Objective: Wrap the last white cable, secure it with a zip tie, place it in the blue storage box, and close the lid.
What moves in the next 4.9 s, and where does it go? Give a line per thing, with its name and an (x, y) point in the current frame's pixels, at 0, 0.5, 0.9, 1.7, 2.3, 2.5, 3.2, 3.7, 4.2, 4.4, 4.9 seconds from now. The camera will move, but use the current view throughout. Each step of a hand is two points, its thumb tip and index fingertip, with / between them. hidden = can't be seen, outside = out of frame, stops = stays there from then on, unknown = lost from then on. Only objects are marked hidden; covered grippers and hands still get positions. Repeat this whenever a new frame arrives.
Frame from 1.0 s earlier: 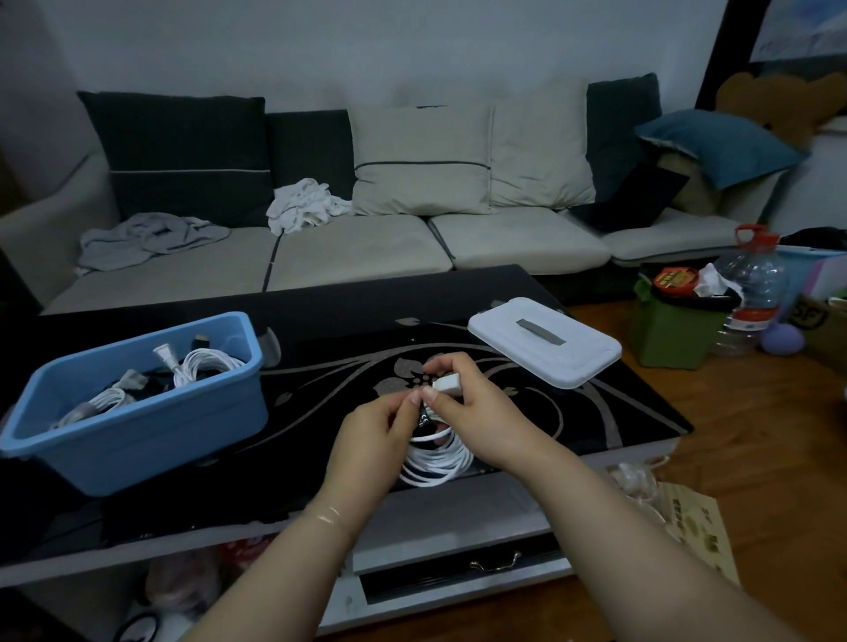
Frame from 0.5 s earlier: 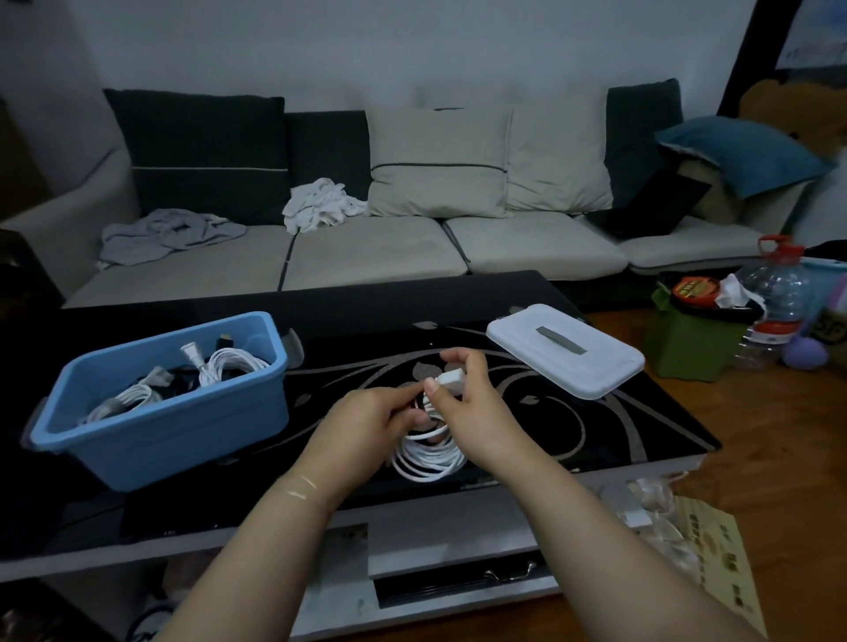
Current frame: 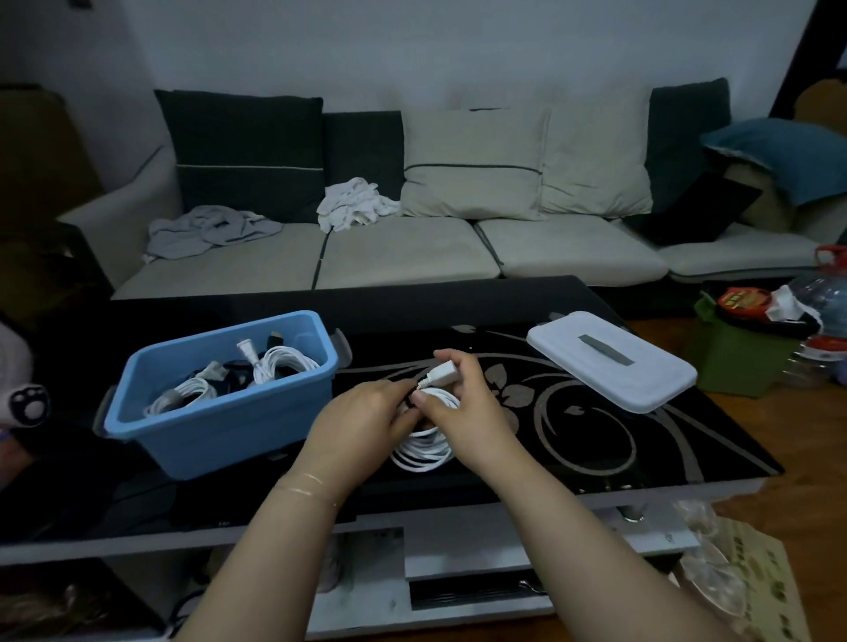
coiled white cable: (423, 432) (430, 397) (455, 332) (393, 373) (393, 373) (393, 373) hidden hidden hidden hidden hidden
blue storage box: (225, 394) (221, 394) (379, 385) (399, 389) (424, 383) (425, 382) (408, 403) (414, 411) stops
white lid with gray handle: (610, 359) (610, 359) (610, 359) (610, 359) (609, 356) (608, 353) (407, 337) (415, 348) stops
left hand: (420, 402)/(419, 389) (302, 386)/(281, 393) (423, 393)/(437, 378) (362, 358)/(368, 347) (373, 342)/(364, 335) (358, 333)/(356, 331) (275, 336)/(300, 342) (330, 332)/(317, 352) (304, 333)/(341, 347) (299, 332)/(348, 352) (340, 358)/(305, 362)
right hand: (413, 388)/(431, 351) (441, 359)/(456, 348) (485, 298)/(486, 299) (400, 295)/(402, 290) (581, 370)/(594, 365) (590, 359)/(597, 355) (441, 361)/(439, 356) (455, 383)/(449, 377) (452, 373)/(437, 356) (458, 375)/(440, 355) (431, 346)/(424, 325)

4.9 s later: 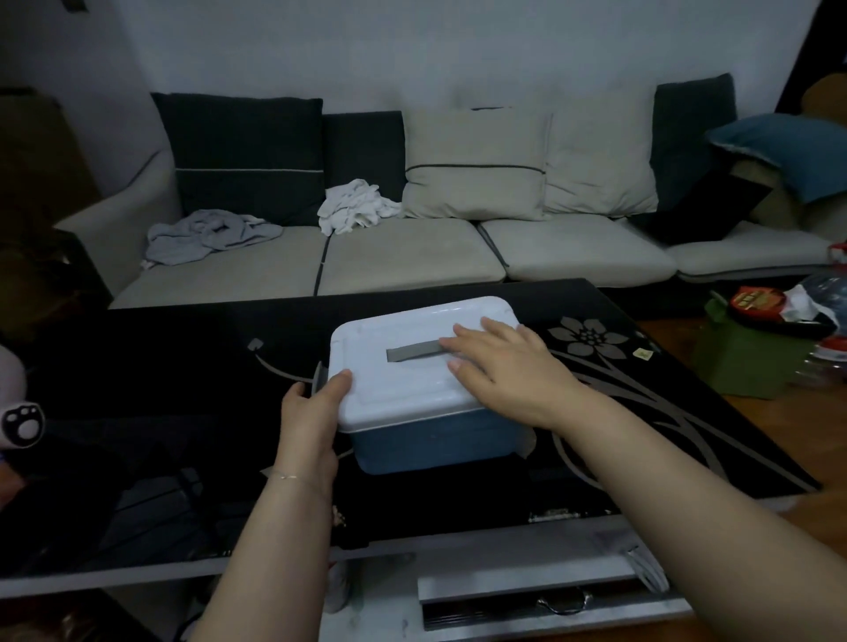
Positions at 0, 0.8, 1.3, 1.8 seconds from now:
blue storage box: (430, 432) (433, 431) (445, 425) (438, 398)
white lid with gray handle: (426, 361) (432, 369) (442, 362) (436, 342)
left hand: (349, 373)/(312, 376) (349, 368)/(337, 351) (409, 419)/(355, 342) (389, 375)/(349, 343)
right hand: (449, 361)/(438, 337) (468, 360)/(459, 330) (516, 352)/(514, 358) (517, 331)/(529, 320)

